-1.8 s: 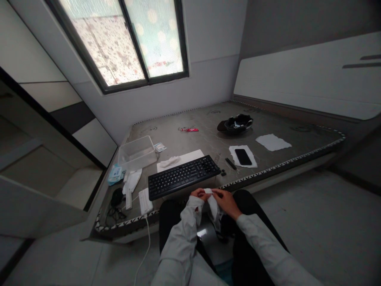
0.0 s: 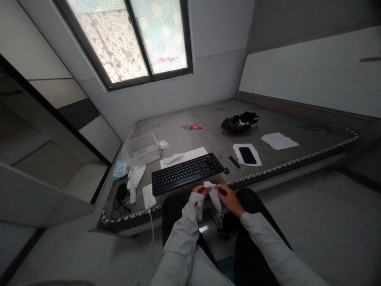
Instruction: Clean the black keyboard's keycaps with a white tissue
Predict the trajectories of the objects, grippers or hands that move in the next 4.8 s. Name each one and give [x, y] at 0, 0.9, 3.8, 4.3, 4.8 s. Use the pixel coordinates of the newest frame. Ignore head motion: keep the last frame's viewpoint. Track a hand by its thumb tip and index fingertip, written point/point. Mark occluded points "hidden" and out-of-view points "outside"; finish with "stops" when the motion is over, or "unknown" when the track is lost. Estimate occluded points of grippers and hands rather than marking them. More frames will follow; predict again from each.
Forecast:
white tissue: [214, 196] [208, 199] stops
black keycap: hidden [216, 187] [211, 164] stops
right hand: [216, 191]/[214, 189] [218, 186]/[216, 182] [211, 164]/[212, 164] stops

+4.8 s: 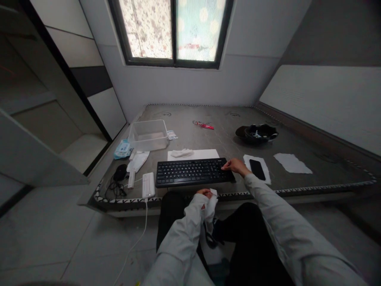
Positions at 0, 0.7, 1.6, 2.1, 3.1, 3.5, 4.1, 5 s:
black keycap: [234, 178] [234, 178] [234, 178] [235, 177] [213, 197] [212, 197] [216, 198] hidden
right hand: [222, 169]/[224, 169] [222, 169]/[224, 169] [238, 173]/[238, 175] [234, 176]/[235, 177] [216, 197]/[215, 198] [214, 199]/[213, 199] [217, 199]/[214, 200] [214, 201]/[210, 196]

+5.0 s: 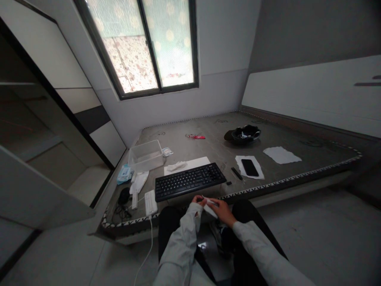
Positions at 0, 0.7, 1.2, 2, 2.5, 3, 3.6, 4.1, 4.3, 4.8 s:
left hand: [207, 200]/[203, 198] [210, 203]/[205, 198] [211, 204]/[206, 201] [210, 202]/[208, 201] [210, 201]/[208, 201] [210, 201]/[209, 202] [213, 205]/[211, 201] [210, 201]/[209, 199] [210, 201]/[208, 199] [212, 205]/[210, 201]

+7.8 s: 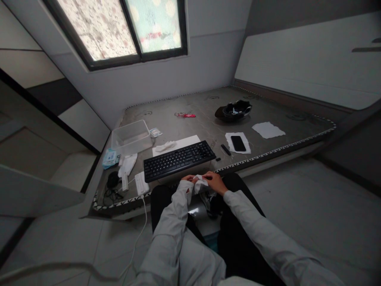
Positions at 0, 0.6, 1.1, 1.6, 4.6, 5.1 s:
white tissue: [199, 184] [199, 182] [201, 182] [201, 183] hidden [192, 176]
right hand: [202, 178]/[201, 179] [202, 178]/[200, 177] [202, 181]/[201, 177] [201, 181]/[202, 178] [207, 156]/[207, 155] [205, 152]/[205, 152]

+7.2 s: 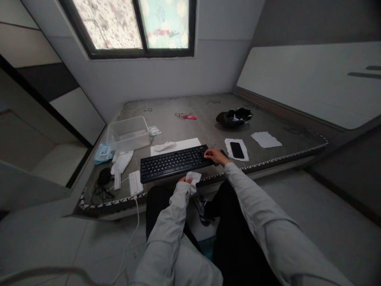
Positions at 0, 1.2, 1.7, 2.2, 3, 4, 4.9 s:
black keycap: hidden [217, 164] [217, 164] [217, 166] [205, 178] hidden hidden
right hand: [205, 157]/[204, 157] [220, 162]/[220, 162] [217, 165]/[218, 163] [219, 165]/[221, 166] [210, 180]/[208, 180] [205, 181]/[203, 181] [202, 180]/[199, 176]

